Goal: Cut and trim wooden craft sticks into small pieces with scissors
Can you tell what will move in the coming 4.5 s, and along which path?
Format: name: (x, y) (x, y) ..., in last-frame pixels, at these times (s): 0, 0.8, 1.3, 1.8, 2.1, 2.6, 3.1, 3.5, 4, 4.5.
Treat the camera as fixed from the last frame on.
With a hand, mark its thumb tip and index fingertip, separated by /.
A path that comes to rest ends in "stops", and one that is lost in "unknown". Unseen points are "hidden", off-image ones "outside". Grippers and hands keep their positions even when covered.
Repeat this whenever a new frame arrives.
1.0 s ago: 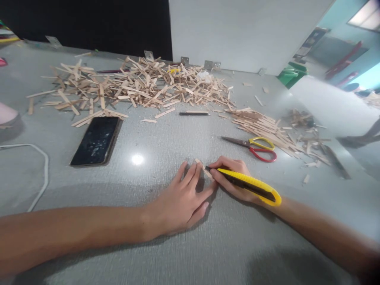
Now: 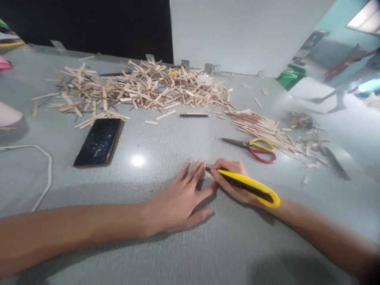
yellow utility knife: (245, 184) (245, 191) (247, 193) (249, 193) (253, 189) (236, 189) (248, 192) (248, 192) (248, 192) (232, 185)
red and yellow handled scissors: (250, 147) (250, 147) (250, 147) (250, 147) (250, 147) (250, 147) (253, 152) (271, 167) (249, 149) (247, 149)
notched wooden craft stick: (206, 172) (207, 171) (207, 171) (208, 173) (208, 173) (200, 187) (206, 151) (225, 122) (209, 170) (202, 182)
left hand: (212, 212)/(219, 183) (209, 208)/(219, 184) (208, 207)/(217, 183) (208, 207)/(219, 183) (208, 207)/(219, 183) (177, 190)/(188, 189) (187, 156)/(185, 165) (213, 140)/(207, 169) (205, 174)/(198, 188) (200, 182)/(192, 195)
right hand: (211, 171)/(212, 177) (212, 173)/(216, 181) (214, 173)/(218, 182) (214, 173)/(218, 182) (214, 172)/(221, 183) (228, 161)/(218, 156) (250, 155)/(251, 147) (273, 159)/(239, 172) (245, 154)/(246, 146) (231, 186)/(225, 180)

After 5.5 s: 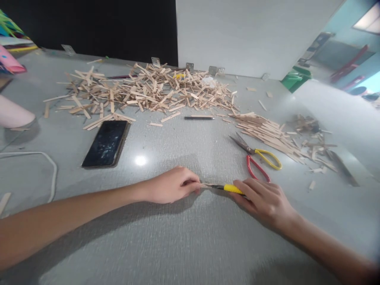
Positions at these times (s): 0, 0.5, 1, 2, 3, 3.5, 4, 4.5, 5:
yellow utility knife: (234, 189) (233, 190) (233, 190) (233, 190) (233, 191) (232, 198) (232, 194) (229, 190) (228, 190)
left hand: (203, 185)/(196, 199) (203, 186)/(196, 200) (203, 186)/(195, 199) (204, 186)/(195, 199) (200, 188)/(194, 200) (200, 187)/(190, 200) (200, 188)/(191, 199) (199, 187)/(189, 199) (195, 187)/(189, 199)
right hand: (234, 191)/(234, 186) (232, 192)/(234, 187) (233, 192)/(234, 186) (233, 192)/(234, 187) (236, 187)/(234, 188) (242, 191)/(236, 193) (238, 189)/(236, 189) (229, 189)/(234, 189) (231, 186)/(232, 187)

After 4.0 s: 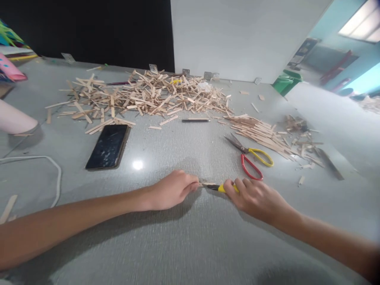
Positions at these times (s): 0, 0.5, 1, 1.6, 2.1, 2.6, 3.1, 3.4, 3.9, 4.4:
yellow utility knife: (226, 188) (224, 185) (223, 185) (224, 190) (222, 182) (220, 182) (220, 182) (221, 181) (227, 184) (223, 185)
right hand: (233, 185)/(231, 186) (225, 185)/(230, 186) (227, 182)/(228, 184) (232, 182)/(229, 184) (223, 180)/(227, 182) (223, 178)/(227, 181) (224, 178)/(228, 183) (220, 180)/(227, 183) (231, 179)/(228, 178) (230, 181)/(229, 185)

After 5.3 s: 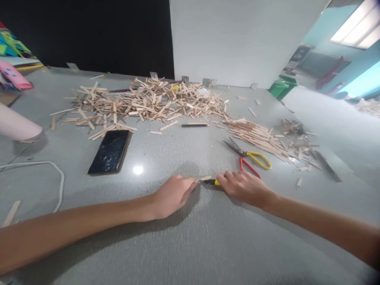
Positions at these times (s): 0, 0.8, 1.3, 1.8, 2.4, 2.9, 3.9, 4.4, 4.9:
yellow utility knife: (218, 183) (217, 180) (219, 180) (217, 181) (226, 196) (228, 197) (228, 196) (228, 196) (228, 202)
notched wooden craft stick: (202, 179) (202, 177) (202, 178) (202, 177) (199, 174) (210, 167) (215, 177) (212, 173) (207, 189)
left hand: (197, 183)/(189, 195) (197, 182)/(190, 194) (197, 182)/(191, 194) (196, 182)/(191, 194) (195, 178)/(190, 191) (201, 170)/(199, 189) (202, 181)/(206, 185) (200, 176)/(198, 186) (201, 189)/(197, 202)
right hand: (225, 179)/(226, 185) (224, 175)/(225, 181) (224, 174)/(225, 180) (224, 176)/(224, 179) (243, 202)/(234, 203) (240, 200)/(230, 193) (236, 200)/(228, 194) (234, 196)/(229, 195) (233, 201)/(231, 202)

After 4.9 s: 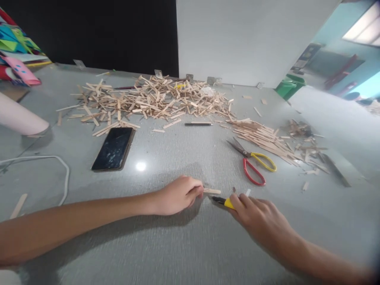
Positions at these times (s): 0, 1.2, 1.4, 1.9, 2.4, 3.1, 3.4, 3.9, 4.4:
yellow utility knife: (230, 204) (230, 199) (228, 199) (224, 198) (225, 190) (223, 192) (223, 195) (228, 193) (226, 190)
left hand: (202, 191)/(199, 204) (204, 189)/(195, 204) (203, 190)/(195, 203) (202, 188)/(193, 200) (202, 187)/(192, 199) (202, 187)/(192, 199) (202, 188)/(192, 199) (204, 186)/(200, 195) (202, 186)/(193, 200)
right hand: (236, 204)/(233, 204) (235, 196)/(236, 203) (240, 197)/(235, 206) (242, 194)/(238, 203) (237, 187)/(235, 195) (236, 187)/(233, 196) (238, 189)/(234, 198) (236, 190)/(235, 196) (234, 189)/(234, 198)

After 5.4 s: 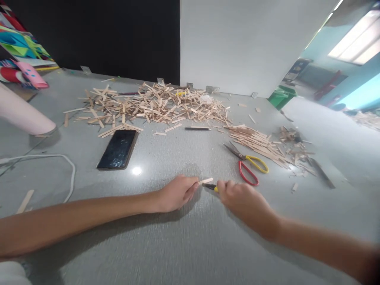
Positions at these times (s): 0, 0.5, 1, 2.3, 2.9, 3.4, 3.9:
yellow utility knife: (218, 189) (214, 189) (213, 185) (225, 185) (221, 198) (222, 192) (217, 189)
left hand: (200, 184)/(191, 196) (198, 182)/(191, 194) (197, 182)/(191, 193) (201, 181)/(196, 193) (199, 183)/(194, 195) (198, 180)/(193, 187) (200, 176)/(191, 186)

